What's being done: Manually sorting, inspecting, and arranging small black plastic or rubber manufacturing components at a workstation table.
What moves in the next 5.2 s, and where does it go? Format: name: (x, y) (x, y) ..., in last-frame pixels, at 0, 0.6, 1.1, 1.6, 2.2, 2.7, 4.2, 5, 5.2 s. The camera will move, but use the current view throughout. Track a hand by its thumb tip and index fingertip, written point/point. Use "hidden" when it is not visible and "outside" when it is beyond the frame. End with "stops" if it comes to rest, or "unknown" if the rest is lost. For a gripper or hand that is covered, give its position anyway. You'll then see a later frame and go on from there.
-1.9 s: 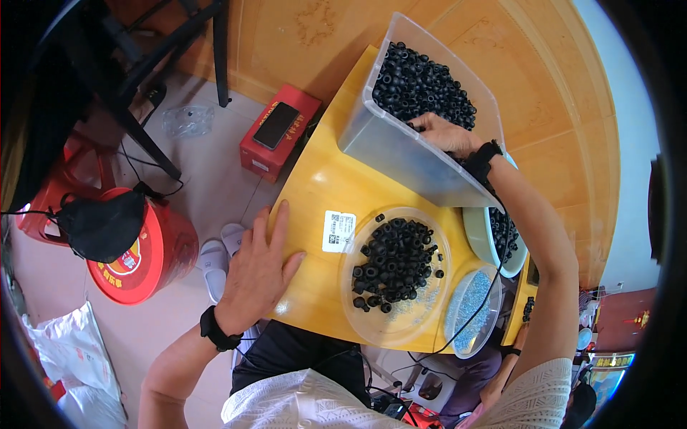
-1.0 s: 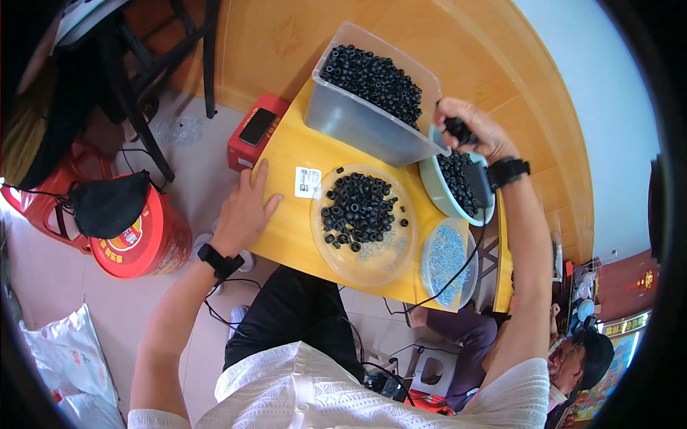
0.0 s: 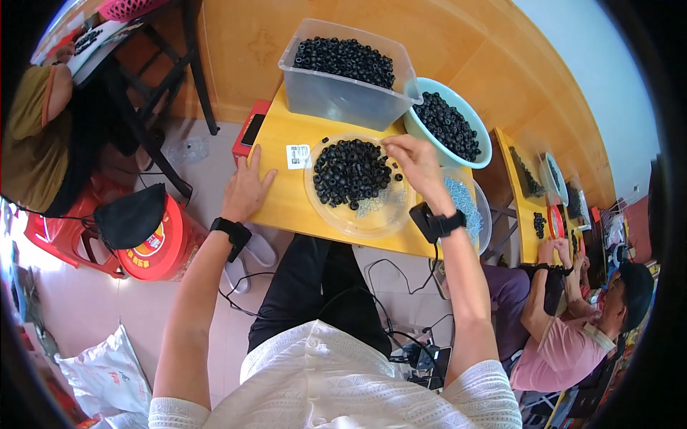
small black wheel: hidden hidden hidden hidden hidden hidden hidden (381, 210) (369, 237)
left hand: (273, 172)/(256, 146) (266, 166)/(249, 145) (263, 169)/(247, 149) (262, 170)/(246, 149) (260, 173)/(247, 156) (258, 173)/(246, 158) (306, 169)/(320, 147) (324, 209)/(330, 197) (349, 239)/(352, 231)
right hand: (391, 151)/(384, 145) (517, 318)/(520, 297) (558, 307)/(563, 286) (531, 319)/(533, 302) (488, 327)/(490, 313) (471, 315)/(470, 307) (381, 226)/(382, 221) (381, 218)/(380, 206) (370, 243)/(372, 231)

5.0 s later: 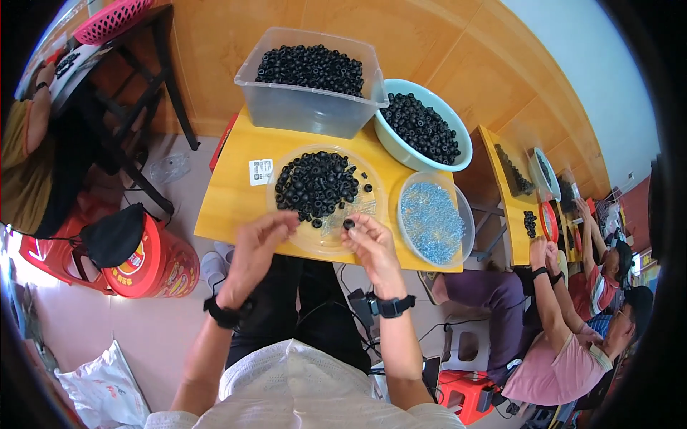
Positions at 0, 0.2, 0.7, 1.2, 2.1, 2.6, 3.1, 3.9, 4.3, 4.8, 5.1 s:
small black wheel: (349, 224) (335, 253) (322, 266) (309, 278) (303, 276) (300, 275) (297, 266) (302, 277) (298, 272) (290, 270) (292, 271)
left hand: (285, 227)/(293, 213) (312, 256)/(317, 247) (315, 282)/(315, 269) (305, 278)/(311, 269) unknown
right hand: (348, 232)/(348, 220) (336, 260)/(338, 246) (318, 287)/(315, 272) (350, 225)/(350, 219) (349, 238)/(351, 227) (350, 237)/(349, 229) (353, 234)/(351, 230) (311, 278)/(312, 273) (312, 277)/(311, 272) (339, 212)/(335, 209) (345, 216)/(340, 210)

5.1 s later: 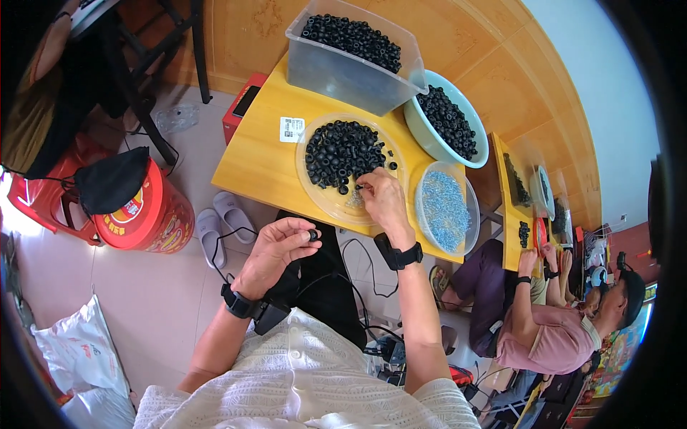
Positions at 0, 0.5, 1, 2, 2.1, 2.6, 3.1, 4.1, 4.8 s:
small black wheel: (312, 235) (312, 234) (310, 228) (314, 227) (317, 230) (320, 234) (319, 231) (325, 245) hidden
small black wheel: (359, 187) (361, 186) (369, 184) (331, 228) (330, 227) (327, 228) (324, 229) hidden hidden
left hand: (306, 234)/(312, 226) (305, 232)/(312, 225) (303, 228)/(310, 222) (305, 228)/(313, 218) (307, 230)/(315, 219) (316, 237)/(319, 226) (319, 237)/(320, 226) (320, 241)/(325, 251) (321, 240)/(327, 235)
right hand: (366, 189)/(361, 183) (366, 188)/(366, 180) (371, 183)/(365, 175) (335, 229)/(330, 219) (335, 230)/(331, 220) (332, 233)/(328, 226) (333, 230)/(333, 221) (327, 251)/(334, 245) (438, 151)/(443, 144)

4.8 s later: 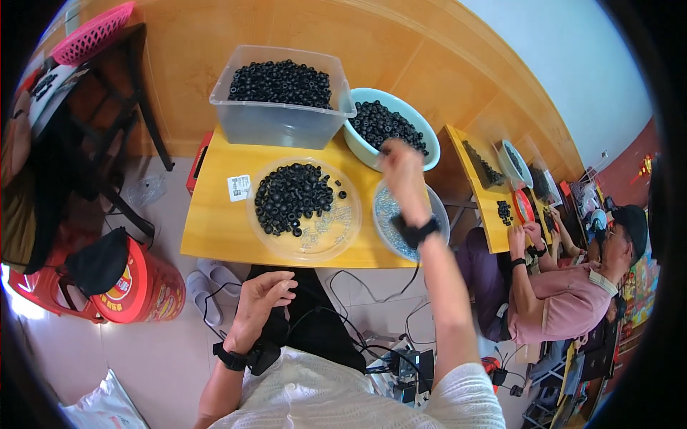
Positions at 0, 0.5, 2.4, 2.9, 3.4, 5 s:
small black wheel: (296, 232) (296, 232) (275, 275) (274, 276) (272, 277) hidden
left hand: (286, 282)/(292, 276) (283, 284)/(291, 281) (268, 279)/(275, 272) stops
right hand: (381, 166)/(384, 158) (324, 223)/(323, 218) (307, 235)/(303, 229) (308, 232)/(307, 228) (302, 237)/(301, 233) (304, 245)/(300, 241)

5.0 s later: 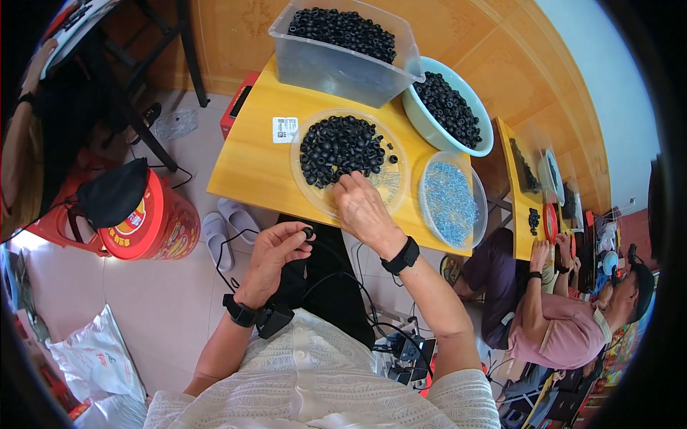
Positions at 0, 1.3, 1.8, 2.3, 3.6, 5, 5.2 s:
small black wheel: hidden (315, 245) (306, 232) (306, 233) (309, 225) stops
small black wheel: hidden hidden hidden hidden (335, 215) (316, 224) (314, 225)
thin metal axle pin: hidden (322, 244) (309, 233) (310, 234) (315, 225) hidden hidden
right hand: (345, 204)/(342, 199) (324, 251)/(327, 244) (347, 215)/(344, 208) (369, 173)/(368, 169) (339, 217)/(331, 206) (322, 229)/(321, 226) (320, 231)/(318, 226)

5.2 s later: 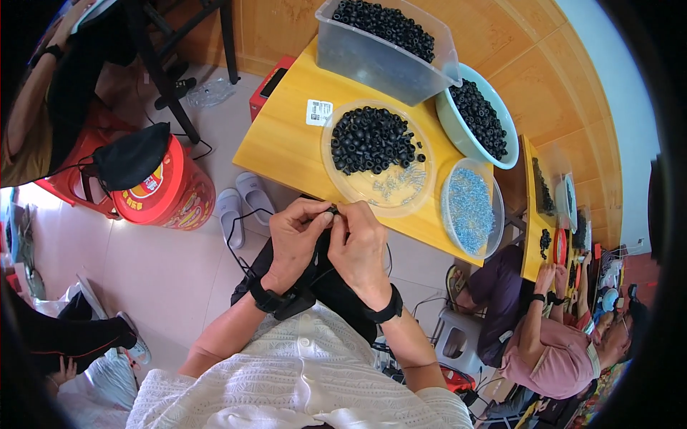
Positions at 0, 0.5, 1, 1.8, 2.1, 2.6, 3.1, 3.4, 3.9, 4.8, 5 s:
small black wheel: (332, 211) (338, 215) (335, 216) (338, 222) (336, 218) (335, 221) (334, 225) (335, 221) stops
left hand: (329, 217)/(331, 204) (333, 218)/(338, 206) (327, 217)/(333, 206) (332, 224)/(338, 213) (327, 218)/(334, 209) (329, 221)/(335, 210) stops
right hand: (342, 219)/(341, 212) (345, 217)/(347, 211) (351, 220)/(347, 210) (350, 220)/(349, 214) (352, 219)/(351, 211) (349, 222)/(349, 219) stops

